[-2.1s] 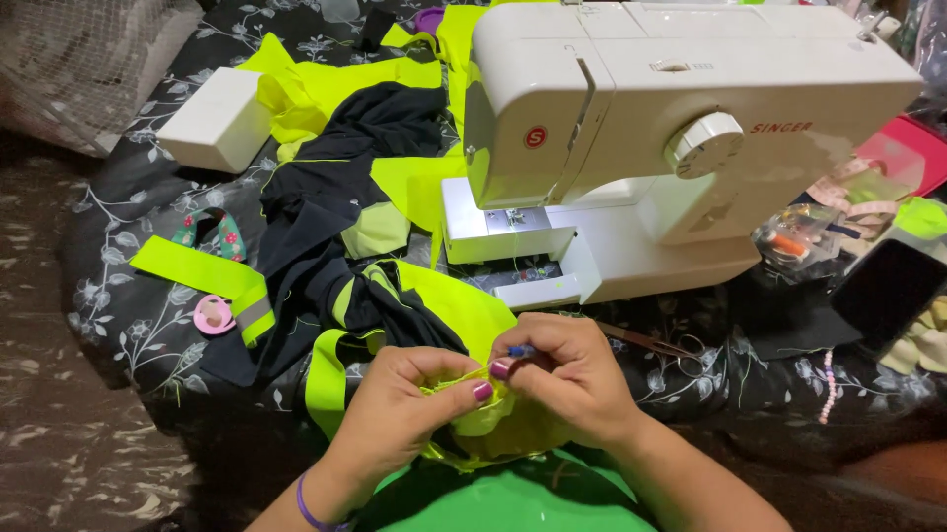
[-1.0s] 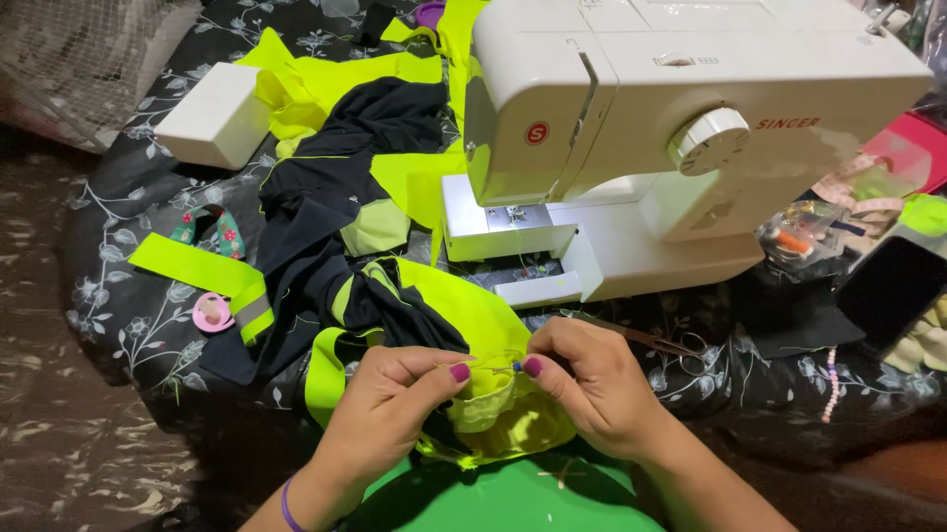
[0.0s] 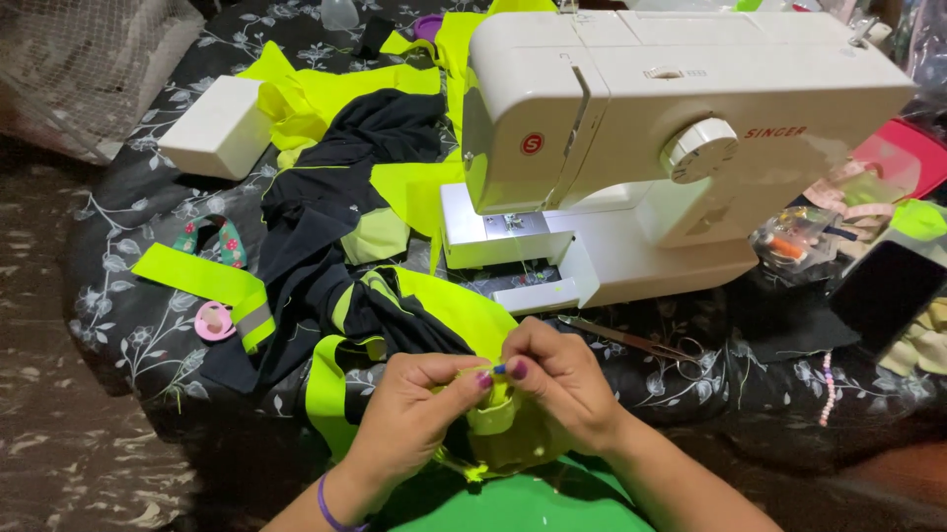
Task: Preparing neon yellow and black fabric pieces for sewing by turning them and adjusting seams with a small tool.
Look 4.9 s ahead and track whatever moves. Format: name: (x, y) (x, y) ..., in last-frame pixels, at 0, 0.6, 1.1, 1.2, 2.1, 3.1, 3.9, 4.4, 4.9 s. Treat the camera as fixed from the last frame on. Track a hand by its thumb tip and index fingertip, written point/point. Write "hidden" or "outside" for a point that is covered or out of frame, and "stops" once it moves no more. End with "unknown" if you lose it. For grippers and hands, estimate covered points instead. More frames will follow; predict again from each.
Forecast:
blue-handled seam ripper: (502, 369) (525, 347) (523, 366) (521, 365) (509, 372) (521, 341) (538, 332) (535, 353) (559, 347)
left hand: (491, 378)/(508, 375) (469, 381)/(475, 375) (457, 366)/(479, 366) (460, 365)/(481, 368) (467, 366)/(488, 369) (472, 377)/(475, 361) (469, 375)/(469, 361) (453, 364)/(454, 360) (451, 363)/(451, 361)
right hand: (513, 361)/(512, 377) (505, 361)/(505, 369) (537, 362)/(540, 369) (536, 363)/(539, 366) (521, 371)/(523, 374) (504, 348)/(494, 346) (518, 352)/(510, 331) (509, 367)/(510, 344) (534, 337)/(531, 348)

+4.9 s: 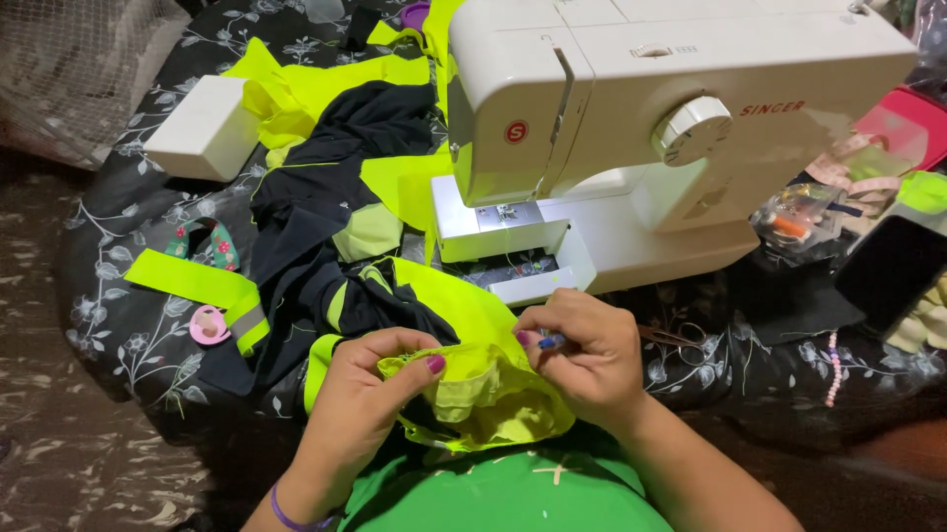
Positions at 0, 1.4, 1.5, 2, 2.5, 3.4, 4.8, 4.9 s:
blue-handled seam ripper: (550, 341) (522, 381) (524, 383) (526, 348) (517, 383) (508, 398) (548, 347) (548, 344)
left hand: (443, 362)/(444, 359) (478, 368)/(481, 380) (474, 370)/(478, 379) (480, 387)/(485, 394) (467, 359)/(451, 400) (483, 359)/(446, 395) (474, 370)/(474, 373) (473, 381)/(470, 377)
right hand: (525, 333)/(522, 344) (493, 388)/(500, 368) (500, 374)/(500, 371) (503, 365)/(505, 376) (522, 381)/(524, 389) (517, 396)/(512, 403) (532, 369)/(534, 376) (535, 363)/(537, 374)

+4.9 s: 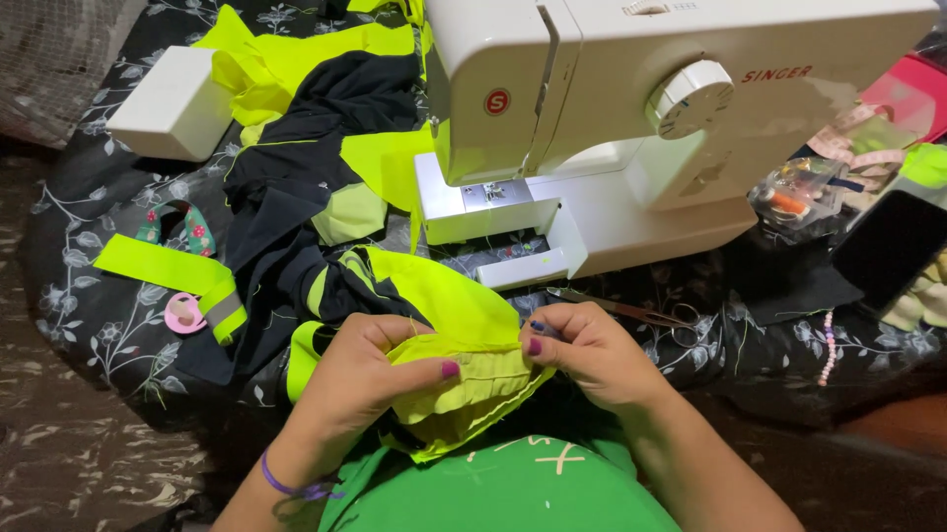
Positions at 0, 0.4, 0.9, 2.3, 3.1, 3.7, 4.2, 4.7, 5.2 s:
blue-handled seam ripper: (539, 327) (542, 328) (551, 342) (587, 288) (582, 301) (576, 325) (576, 333) (545, 352) (531, 359)
left hand: (460, 366)/(458, 362) (448, 358)/(451, 354) (434, 367)/(449, 363) (380, 375)/(390, 350) (378, 357)/(389, 363) (372, 389)/(394, 374) (451, 368)/(428, 388) (453, 368)/(423, 396) (421, 389)/(426, 382)
right hand: (524, 347)/(527, 358) (516, 351)/(516, 360) (520, 358)/(520, 360) (523, 346)/(580, 320) (513, 345)/(567, 324) (512, 350)/(564, 340) (512, 352)/(567, 347) (491, 384)/(533, 360) (495, 367)/(501, 363)

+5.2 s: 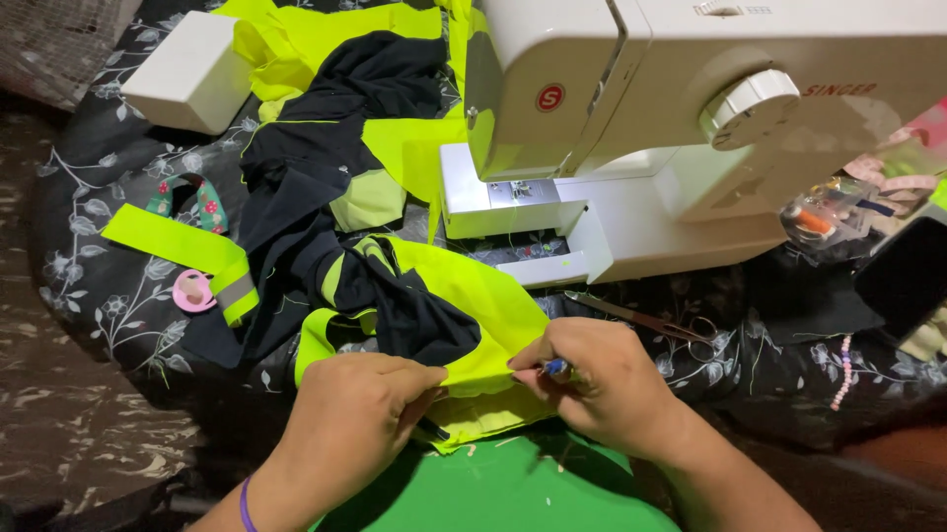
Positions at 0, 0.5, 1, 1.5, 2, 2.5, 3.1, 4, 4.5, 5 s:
neon yellow and black garment: (423, 319) (427, 322) (436, 333) (443, 340) (434, 364) (417, 363) (432, 308) (439, 310) stops
blue-handled seam ripper: (553, 368) (584, 438) outside (643, 384) (667, 303) stops
left hand: (436, 389)/(441, 382) (422, 387)/(422, 385) (422, 446)/(428, 432) (422, 467)/(427, 456) (395, 529)/(410, 510) (349, 436)/(375, 419) (460, 270)/(463, 256) (471, 232)/(442, 273) (455, 258)/(445, 278) (460, 296)/(457, 238)
right hand: (516, 373)/(523, 370) (520, 399)/(529, 403) (567, 462)/(597, 475) (637, 318)/(669, 304) (556, 460)/(557, 441) (528, 428)/(533, 423) (536, 359)/(545, 331) (522, 332)/(525, 296) (525, 332)/(525, 308) (531, 329)/(522, 316)

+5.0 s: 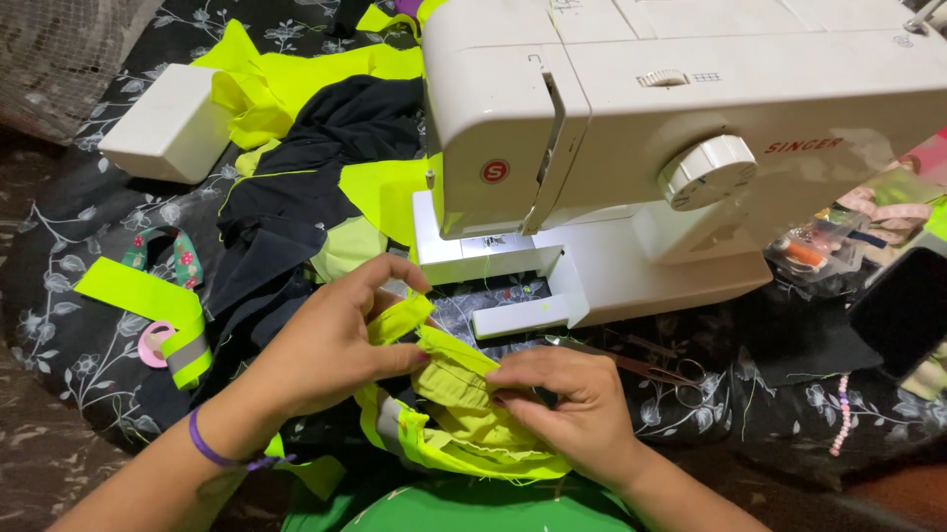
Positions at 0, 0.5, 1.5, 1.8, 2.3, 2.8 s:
neon yellow and black garment: (402, 378) (405, 378) (400, 375) (401, 353) (407, 321) (407, 319)
left hand: (426, 359)/(423, 297) (405, 349)/(433, 352) (421, 344)/(406, 324) (413, 306)/(408, 283) (415, 232)/(415, 213) (437, 224)/(438, 203)
right hand: (499, 393)/(488, 381) (512, 402)/(493, 391) (501, 397)/(488, 392) (488, 364)/(481, 351) (487, 315)/(477, 276) (492, 314)/(474, 251)

